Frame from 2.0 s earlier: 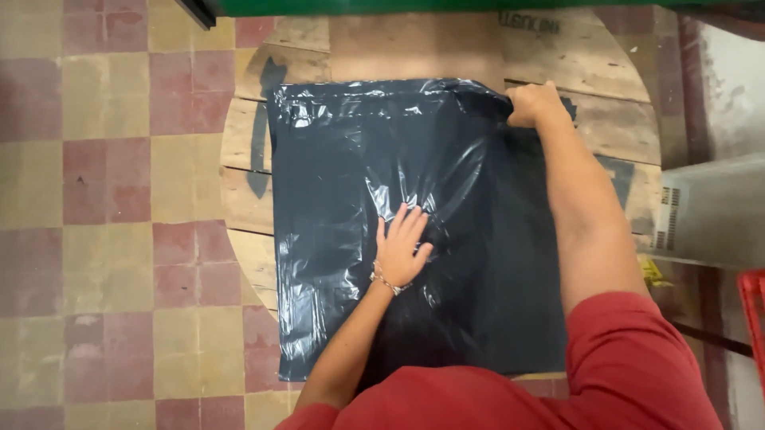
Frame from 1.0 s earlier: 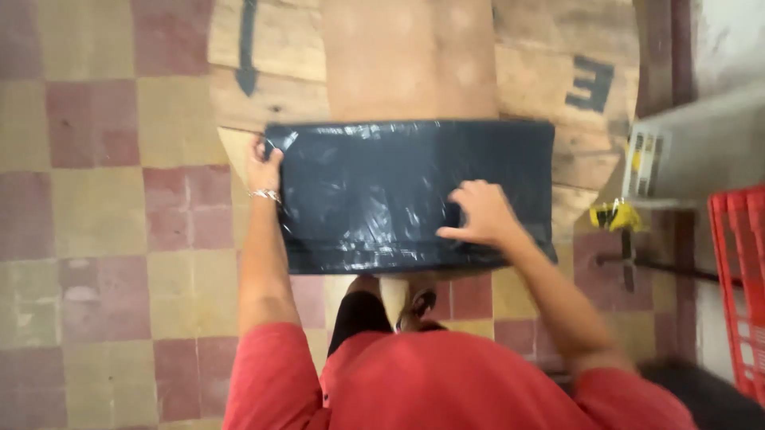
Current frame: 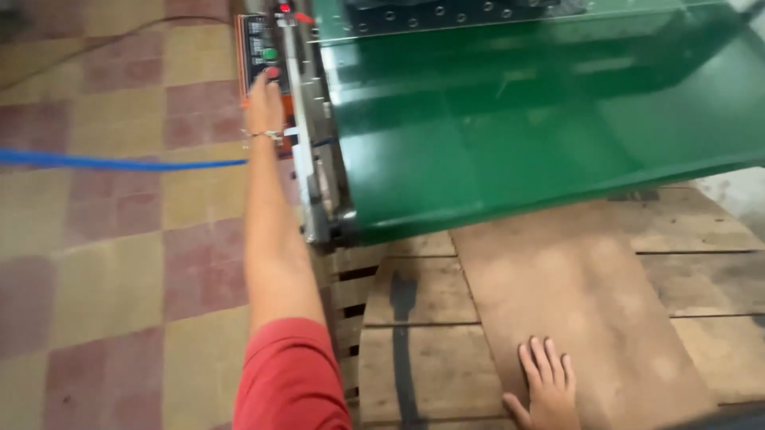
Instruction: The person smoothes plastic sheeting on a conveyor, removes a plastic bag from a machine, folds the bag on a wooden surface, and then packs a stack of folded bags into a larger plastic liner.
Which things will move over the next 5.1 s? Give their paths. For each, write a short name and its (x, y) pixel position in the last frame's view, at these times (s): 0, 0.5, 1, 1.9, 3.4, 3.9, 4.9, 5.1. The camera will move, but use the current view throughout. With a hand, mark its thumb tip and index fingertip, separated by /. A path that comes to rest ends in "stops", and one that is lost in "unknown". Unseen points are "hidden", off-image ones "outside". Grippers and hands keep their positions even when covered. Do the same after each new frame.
round wooden cable spool table: (574, 328) (574, 328) (574, 328) (574, 328) (451, 316) (458, 330) (494, 310) (505, 301)
left hand: (274, 83)/(272, 71) (274, 90)/(277, 74) (372, 380)/(357, 325) outside (399, 337)/(375, 347) (411, 330)/(410, 344) (419, 325)/(406, 337) (422, 321)/(404, 330)

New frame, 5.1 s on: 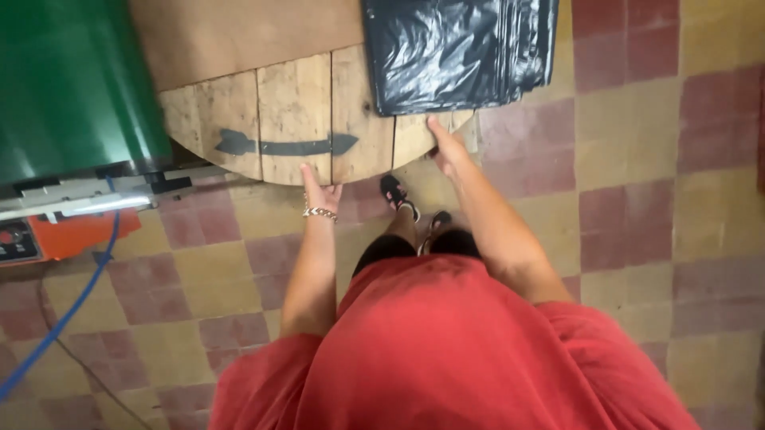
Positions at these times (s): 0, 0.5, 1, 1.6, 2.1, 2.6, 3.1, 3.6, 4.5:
round wooden cable spool table: (293, 54) (328, 49) (313, 40) (315, 53) (306, 67) (321, 99) (311, 80) (303, 53) (300, 88)
left hand: (300, 157)/(319, 163) (297, 157)/(309, 167) (294, 162)/(304, 171) (295, 163)/(307, 170) (293, 159)/(305, 168) (297, 156)/(308, 161) stops
right hand: (422, 104)/(440, 120) (427, 115)/(444, 118) (428, 122)/(454, 124) (425, 119)/(438, 120) (427, 115)/(439, 122) (423, 113)/(436, 113) (422, 107)/(437, 107) (424, 107)/(439, 110) (432, 116)/(440, 113)

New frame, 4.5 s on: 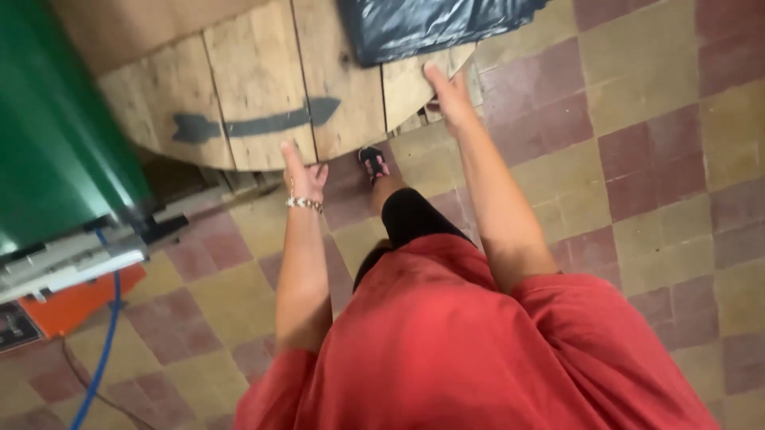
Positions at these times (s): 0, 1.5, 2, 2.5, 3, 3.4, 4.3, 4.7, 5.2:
stack of black plastic bags: (436, 24) (436, 24) (436, 24) (436, 24) (436, 24) (436, 24) (436, 24) outside outside
round wooden cable spool table: (263, 54) (284, 34) (301, 30) (293, 24) outside stops
left hand: (281, 139)/(294, 149) (288, 128)/(303, 141) (264, 116)/(273, 130) (271, 131)/(283, 137) (363, 221)/(393, 226) outside outside outside outside
right hand: (428, 61)/(436, 61) (425, 49)/(435, 50) (421, 27)/(419, 29) (419, 61)/(426, 63) (539, 177)/(536, 196) (610, 84)/(604, 72) outside outside outside

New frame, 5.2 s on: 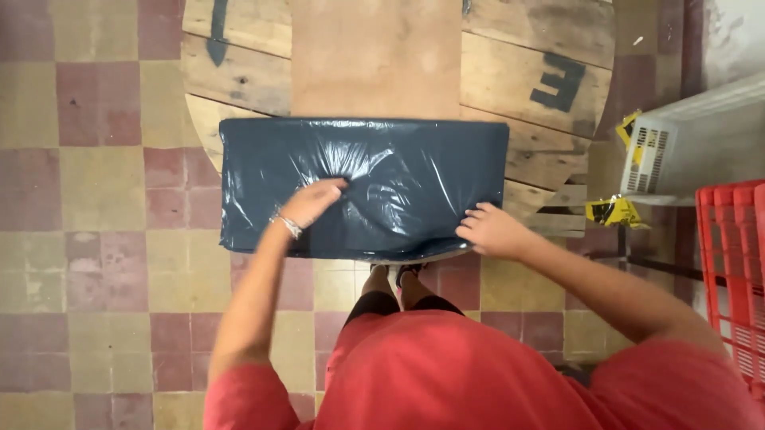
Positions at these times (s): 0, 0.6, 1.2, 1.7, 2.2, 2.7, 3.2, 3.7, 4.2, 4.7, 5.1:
stack of black plastic bags: (362, 188) (359, 144) (353, 154) (354, 153) (355, 159) (367, 132) (360, 142) (359, 144) (354, 157) (480, 220) outside
left hand: (339, 187)/(345, 184) (203, 128)/(244, 148) (197, 193)/(216, 163) (207, 225)/(221, 206) (231, 211)/(252, 192) (228, 161)/(234, 177) (228, 162)/(198, 161) (325, 149)/(306, 118) (259, 164)/(255, 131) (411, 189)/(400, 150) outside
right hand: (475, 247)/(457, 230) (486, 139)/(482, 129) (494, 170)/(508, 146) (517, 204)/(509, 187) (519, 213)/(484, 180) (508, 95)/(509, 104) (483, 123)/(510, 112) (379, 162)/(384, 116) (444, 123)/(442, 119) (619, 314)/(636, 298) outside

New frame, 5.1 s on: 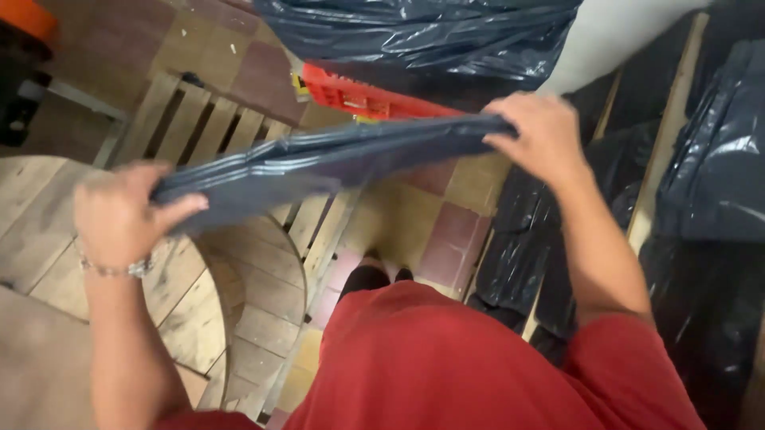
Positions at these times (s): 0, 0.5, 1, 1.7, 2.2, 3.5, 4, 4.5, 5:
stack of black plastic bags: (335, 161) outside outside outside (416, 12) (402, 2) outside (404, 1) (385, 29)
large black plastic liner: (418, 42) (418, 42) (418, 42) outside outside outside outside outside outside
left hand: (204, 207)/(170, 176) outside outside (265, 18)/(257, 22) outside (532, 12)/outside outside (518, 23)/(522, 19) (536, 37)/(508, 42)
right hand: (488, 138)/(487, 112) outside outside outside outside (560, 21)/(574, 1) outside (546, 69)/(552, 64) (576, 65)/(590, 41)

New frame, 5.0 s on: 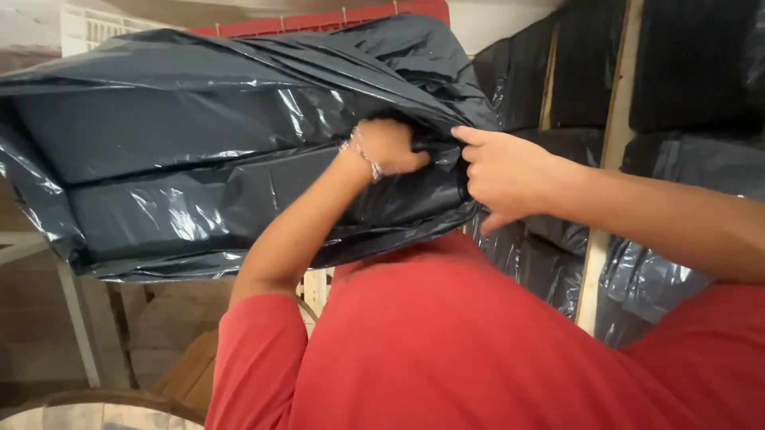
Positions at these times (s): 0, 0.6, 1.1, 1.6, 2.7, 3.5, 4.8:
stack of black plastic bags: (257, 209) (243, 196) (283, 195) (230, 206) (230, 206) (230, 206) hidden
large black plastic liner: (245, 137) (230, 159) (265, 149) (245, 147) (242, 183) (257, 331) hidden
left hand: (431, 157)/(403, 153) (444, 159)/(448, 143) (236, 189)/(170, 154) (91, 227)/(85, 255) (423, 211)/(394, 200) (366, 399)/(337, 392) outside
right hand: (481, 235)/(491, 189) (436, 227)/(460, 190) (382, 209)/(351, 149) (112, 157)/(18, 89) (459, 98)/(441, 62) (353, 363)/(301, 372) outside

